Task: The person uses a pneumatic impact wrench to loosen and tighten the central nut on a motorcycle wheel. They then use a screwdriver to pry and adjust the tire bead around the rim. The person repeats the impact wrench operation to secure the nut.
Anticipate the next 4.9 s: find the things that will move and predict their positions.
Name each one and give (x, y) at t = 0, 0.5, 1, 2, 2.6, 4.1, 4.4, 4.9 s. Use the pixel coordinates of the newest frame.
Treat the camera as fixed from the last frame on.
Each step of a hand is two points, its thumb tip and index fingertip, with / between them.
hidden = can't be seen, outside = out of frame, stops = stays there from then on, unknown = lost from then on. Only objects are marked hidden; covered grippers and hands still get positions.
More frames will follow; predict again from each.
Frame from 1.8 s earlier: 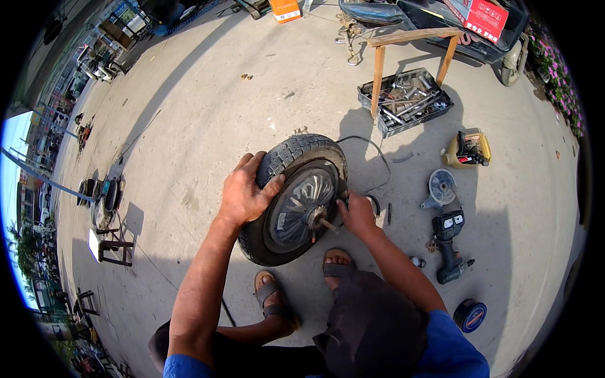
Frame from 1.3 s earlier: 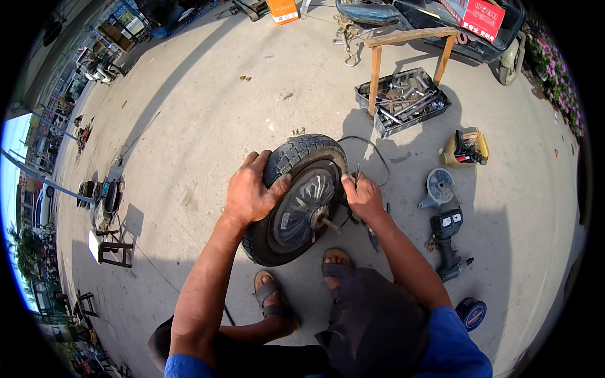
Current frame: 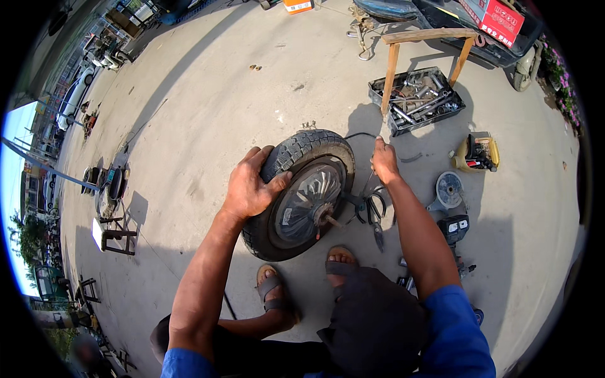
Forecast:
motorcycle wheel with black tire: (300, 196) (305, 194) (299, 191) (294, 186) (295, 186) (298, 189) (297, 194) (309, 206)
dark-handled screwdriver tool with thin shaft: (368, 183) (365, 190) (379, 221) (347, 214) (345, 210) (348, 210) (349, 212) (350, 219)
left hand: (288, 176)/(275, 152) (298, 165)/(282, 143) (285, 155)/(269, 138) (277, 142)/(271, 139) (276, 139)/(268, 137) (283, 143)/(270, 141) (282, 153)/(267, 149) (304, 174)/(279, 154)
right hand: (378, 136)/(372, 156) (352, 194)/(355, 195) (371, 228)/(368, 218) (339, 217)/(345, 217) (336, 215)/(345, 212) (343, 210)/(345, 214) (346, 212)/(343, 218) (352, 213)/(346, 219)

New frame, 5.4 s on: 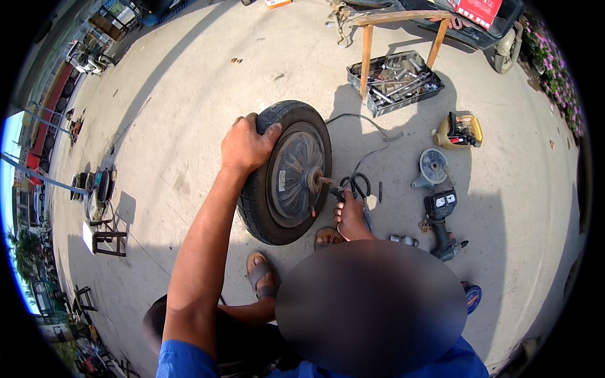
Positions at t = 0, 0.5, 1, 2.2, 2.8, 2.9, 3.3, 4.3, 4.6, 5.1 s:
motorcycle wheel with black tire: (285, 174) (285, 169) (285, 168) (287, 162) (296, 171) (297, 174) (296, 177) (302, 169) stops
dark-handled screwdriver tool with thin shaft: (338, 195) (331, 209) (330, 210) (331, 203) (336, 217) (337, 218) (337, 220) (333, 211) (330, 215) (328, 217)
left hand: (276, 127)/(257, 127) (279, 118)/(260, 122) (278, 116)/(259, 121) (280, 104)/(259, 105) (293, 114)/(269, 116) (296, 119)/(269, 121) (296, 118)/(272, 121) (304, 109)/(284, 111) (306, 113)/(283, 118) (303, 114)/(280, 116)
right hand: (344, 189)/(341, 201) (322, 206)/(323, 215) (321, 211)/(321, 211) (323, 202)/(327, 210) (336, 202)/(335, 212) (337, 204)/(336, 214) (329, 229)/(327, 234) (326, 230)/(331, 210) (325, 235)/(331, 217) (329, 228)/(331, 209)

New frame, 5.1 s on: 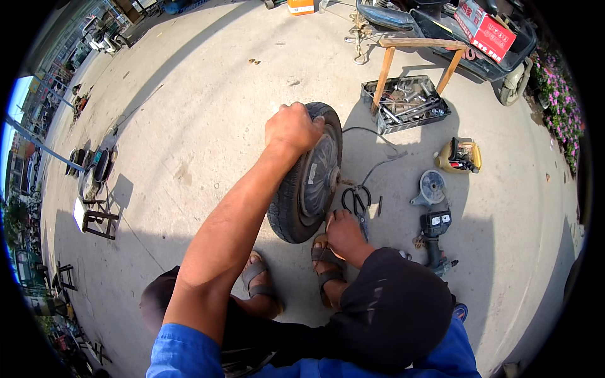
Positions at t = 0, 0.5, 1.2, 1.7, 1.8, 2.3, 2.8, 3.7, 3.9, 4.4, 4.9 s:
dark-handled screwdriver tool with thin shaft: (328, 224) (328, 225) (324, 218) (320, 231) (323, 222) (332, 220) (327, 228) (317, 233) (320, 220) (322, 227) (337, 222)
left hand: (320, 121)/(296, 120) (318, 120)/(294, 121) (325, 122)/(300, 121) (330, 125)/(304, 120) (330, 129)/(305, 122) (333, 133)/(307, 126) (333, 129)/(306, 123) (330, 131)/(304, 124) (329, 131)/(304, 125) (332, 129)/(307, 125) (336, 127)/(311, 122)
right hand: (328, 235)/(331, 216) (327, 227)/(326, 211) (324, 227)/(324, 210) (313, 226)/(322, 219) (314, 219)/(324, 219) (323, 214)/(320, 222) (319, 224)/(325, 225) (313, 225)/(319, 225) (313, 219)/(318, 225) (318, 223)/(322, 224) (330, 216)/(334, 215)

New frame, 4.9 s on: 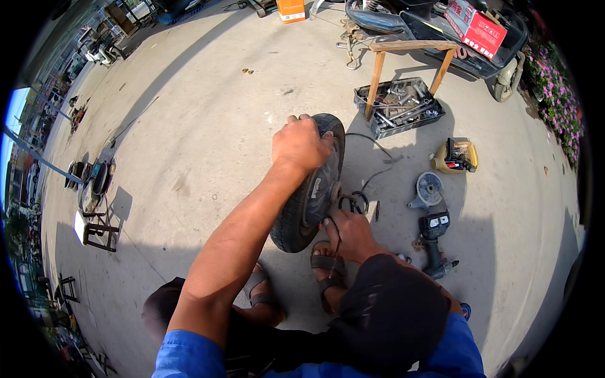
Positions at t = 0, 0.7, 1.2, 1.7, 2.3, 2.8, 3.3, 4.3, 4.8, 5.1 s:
dark-handled screwdriver tool with thin shaft: (334, 230) (324, 229) (322, 230) (325, 234) (411, 220) (407, 196) stops
steel ball-peen hammer: (404, 259) (404, 259) (404, 259) (404, 259) (404, 259) (396, 271) (405, 258) (379, 202) (380, 198) (383, 196)
left hand: (330, 135)/(305, 131) (334, 137)/(309, 130) (339, 142)/(312, 132) (343, 144)/(318, 134) (327, 134)/(304, 129) (319, 132)/(295, 128) (318, 128)/(293, 124) (306, 126)/(282, 125) stops
right hand: (327, 223)/(331, 222) (320, 210)/(326, 204) (320, 208)/(328, 208) (321, 210)/(328, 208) (399, 229)/(403, 234) (380, 294)/(390, 291) (387, 272)/(389, 277) (346, 223)/(349, 228) (343, 219)/(345, 225) (348, 216)/(351, 223)

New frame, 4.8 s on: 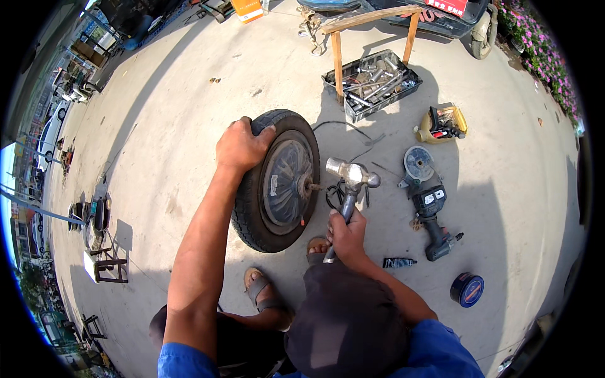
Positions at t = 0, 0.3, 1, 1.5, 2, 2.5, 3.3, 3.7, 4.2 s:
steel ball-peen hammer: (349, 194) (351, 191) (343, 192) (347, 195) (340, 188) (356, 203) (335, 200) (348, 201) (335, 186)
left hand: (271, 129)/(250, 134) (271, 130)/(250, 135) (267, 129)/(247, 132) (269, 129)/(247, 131) (264, 130)/(244, 135) (260, 126)/(238, 135) (247, 133)/(228, 141) (251, 132)/(232, 142) (267, 130)/(244, 140)
right hand: (327, 214)/(331, 220) (332, 210)/(336, 217) (328, 214)/(332, 220) (326, 215)/(330, 222) (331, 209)/(335, 216) (336, 216)/(340, 223) (330, 223)/(334, 230) (335, 219)/(339, 229) (331, 197)/(337, 201)

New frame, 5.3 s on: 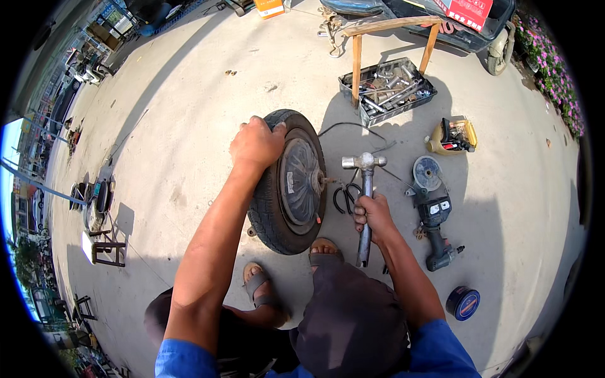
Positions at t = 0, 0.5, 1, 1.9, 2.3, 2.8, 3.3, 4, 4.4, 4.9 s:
steel ball-peen hammer: (366, 189) (353, 190) (368, 203) (354, 204) (364, 177) (326, 182) (342, 175) (323, 191) (318, 220) (317, 222)
right hand: (353, 202)/(359, 203) (345, 208)/(351, 209) (352, 224)/(354, 224) (342, 230)/(345, 233) (348, 200)/(351, 201) (328, 203)/(332, 202) (331, 202)/(334, 200) (325, 214)/(330, 210) (319, 241)/(323, 230) (320, 236)/(325, 232)

